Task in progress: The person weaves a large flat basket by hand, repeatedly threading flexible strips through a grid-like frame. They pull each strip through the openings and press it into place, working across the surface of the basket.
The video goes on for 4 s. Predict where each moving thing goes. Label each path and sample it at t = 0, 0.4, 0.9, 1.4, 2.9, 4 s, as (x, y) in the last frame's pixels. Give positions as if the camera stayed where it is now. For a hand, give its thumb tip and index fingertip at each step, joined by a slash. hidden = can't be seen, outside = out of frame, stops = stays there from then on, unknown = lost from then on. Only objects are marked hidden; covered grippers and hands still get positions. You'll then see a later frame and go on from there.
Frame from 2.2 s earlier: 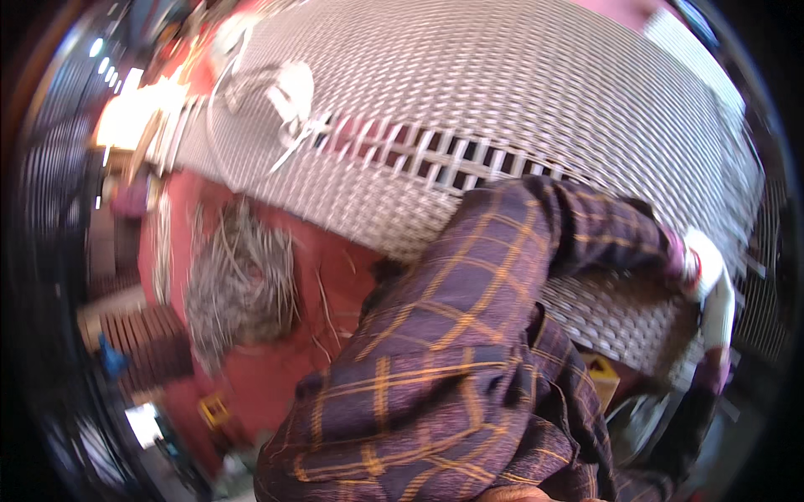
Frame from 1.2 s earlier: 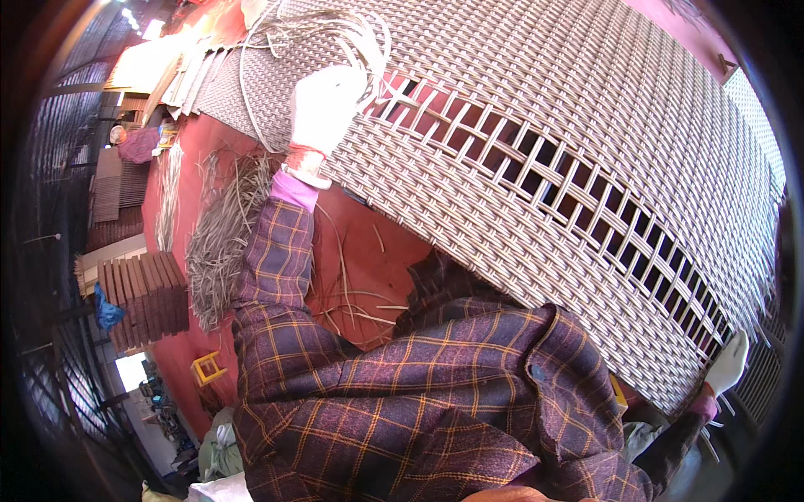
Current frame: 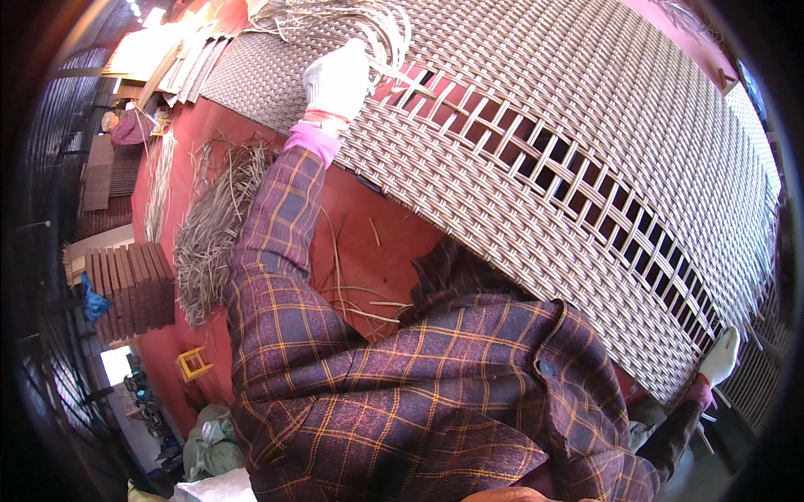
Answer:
bunch of loose pale weaving strips: (362, 23) (367, 28) (384, 46) (386, 50) (361, 28) (354, 30)
single beige weaving strip: (400, 77) (413, 88) (414, 103) (414, 107) (434, 115) (463, 115)
left hand: (361, 59)/(356, 56) (371, 92)/(387, 87) (376, 109)/(382, 102) (365, 118)/(376, 105) (413, 78)/(411, 68) (406, 79)/(401, 68)
right hand: (729, 333)/(734, 328) (748, 275)/(754, 261) (463, 102)/(462, 101) (459, 119)/(456, 112) (438, 167)/(428, 156) (494, 125)/(493, 126)

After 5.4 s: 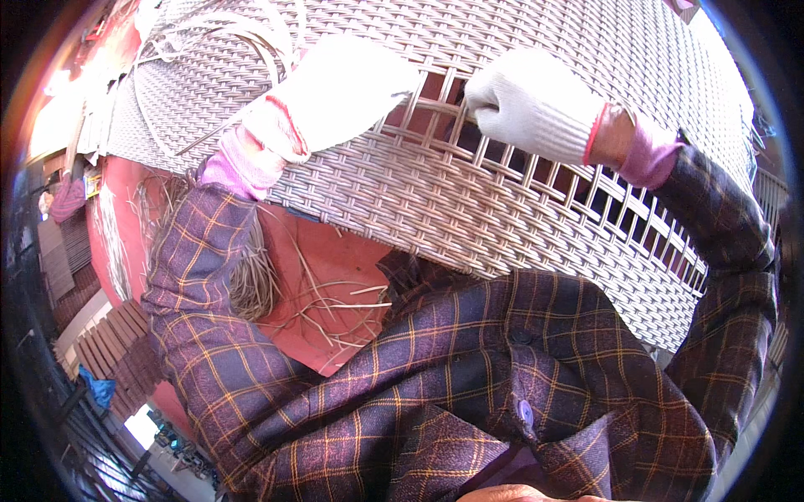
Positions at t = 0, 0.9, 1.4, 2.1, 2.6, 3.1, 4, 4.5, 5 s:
single beige weaving strip: (440, 107) (444, 88) (441, 93) (446, 103) (467, 106) (503, 123) (633, 204) (643, 207) (652, 209)
left hand: (391, 99)/(400, 84) (395, 81)/(410, 63) (399, 85)/(413, 70) (413, 97)/(420, 82) (424, 91)/(427, 76) (418, 143)/(443, 115) (581, 198)/(598, 197) (587, 191)/(602, 191) (603, 198)/(616, 195)
right hand: (483, 110)/(483, 109) (479, 116)/(476, 106) (482, 125)/(480, 111) (513, 137)/(491, 112) (526, 172)/(501, 142) (562, 248)/(553, 219) (699, 263)/(703, 245) (708, 259)/(705, 250) (713, 255)/(708, 244)

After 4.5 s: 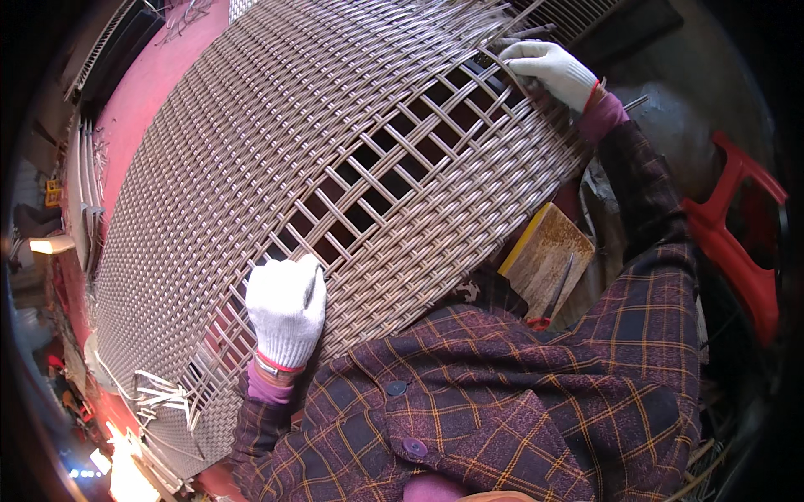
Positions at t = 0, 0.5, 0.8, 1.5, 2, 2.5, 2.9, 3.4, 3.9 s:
single beige weaving strip: (408, 146) (416, 132) (414, 134) hidden hidden (408, 133) (413, 127) (425, 137) (415, 130)
left hand: (314, 272)/(314, 262) (322, 262)/(318, 251) (320, 265)/(320, 251) (359, 243)/(352, 230) (362, 255)/(352, 244) (348, 267)/(346, 246) (349, 269)/(344, 246) (344, 269)/(341, 247) (363, 262)/(351, 239)
right hand: (505, 65)/(495, 63) (503, 53)/(490, 54) (495, 32)/(497, 34) (520, 15)/(516, 15) (513, 10)/(504, 15) (499, 39)/(489, 45) (508, 65)/(515, 70) (568, 22)/(570, 35) (568, 25)/(553, 13)

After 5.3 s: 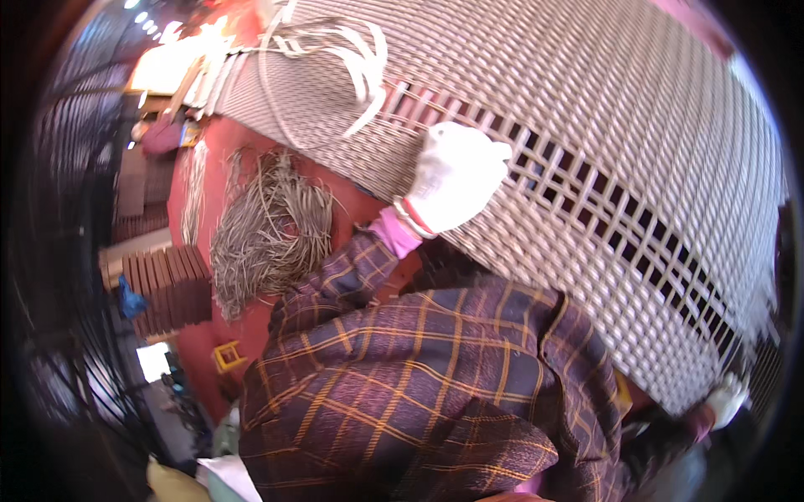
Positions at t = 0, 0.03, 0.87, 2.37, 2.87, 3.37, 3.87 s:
left hand: (497, 163)/(495, 159) (497, 165)/(493, 164) (507, 182)/(520, 167) (550, 210)/(557, 182) (621, 278)/(621, 257) (514, 119)/(510, 119) (390, 93)/(395, 85)
right hand: (734, 376)/(745, 370) (732, 380)/(744, 374) (745, 332)/(736, 340) (751, 351)/(753, 337) (758, 331)/(763, 322) stops

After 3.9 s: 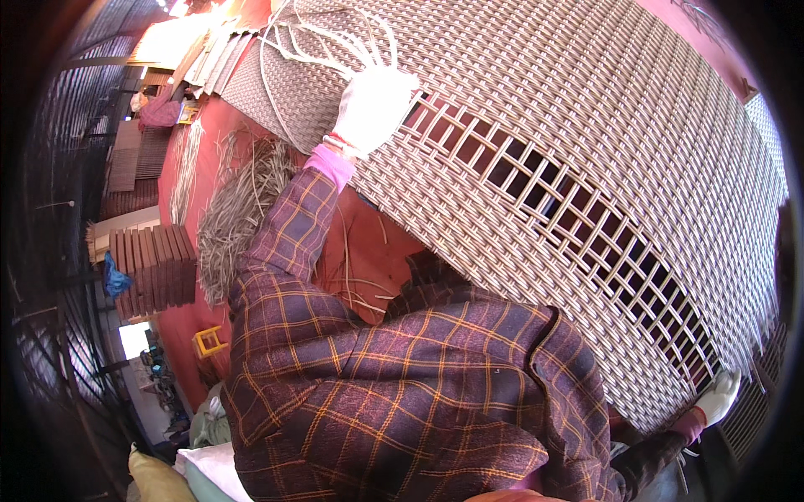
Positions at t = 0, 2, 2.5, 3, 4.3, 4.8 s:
bunch of loose pale weaving strips: (345, 50) (346, 48) (363, 56) stops
single beige weaving strip: hidden hidden hidden hidden (680, 306) (669, 292)
left hand: (406, 92)/(413, 85) (408, 93)/(425, 86) (454, 125)/(457, 119) (487, 134)/(485, 126) (597, 230)/(603, 221) (612, 246)/(614, 237)

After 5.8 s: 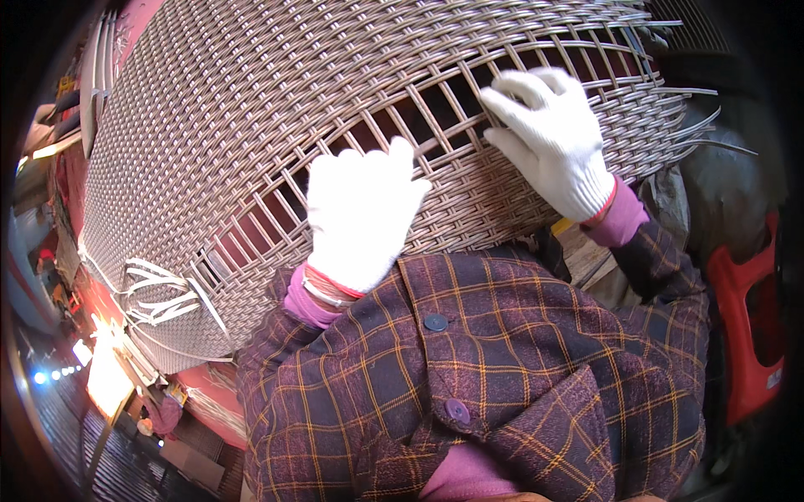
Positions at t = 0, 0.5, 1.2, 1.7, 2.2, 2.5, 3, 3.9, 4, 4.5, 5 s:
bunch of loose pale weaving strips: (161, 292) (161, 292) (161, 292) (154, 282) (162, 299) (164, 336) (180, 314) (177, 314) (177, 311) (168, 297) (170, 333)
single beige weaving strip: hidden hidden hidden hidden hidden hidden (144, 252) (147, 253) (144, 245) (136, 243) (135, 230)
left hand: (421, 190)/(403, 149) (400, 208)/(385, 191) (251, 266)/(228, 264) (198, 293)/(188, 289) (217, 293)/(208, 288) (192, 321)/(190, 298) (213, 291)/(195, 288) (228, 293)/(211, 293) (224, 290)/(204, 294) (196, 267)/(187, 270) (195, 298)/(184, 294)
right hand: (498, 128)/(493, 99) (472, 30)/(475, 21) (251, 208)/(240, 204) (199, 271)/(186, 267) (157, 260)/(149, 247) (197, 336)/(177, 339) (173, 258)/(159, 258) (164, 267)/(175, 264) (160, 254)/(173, 256) (154, 250)/(167, 252) (153, 247)/(169, 252)

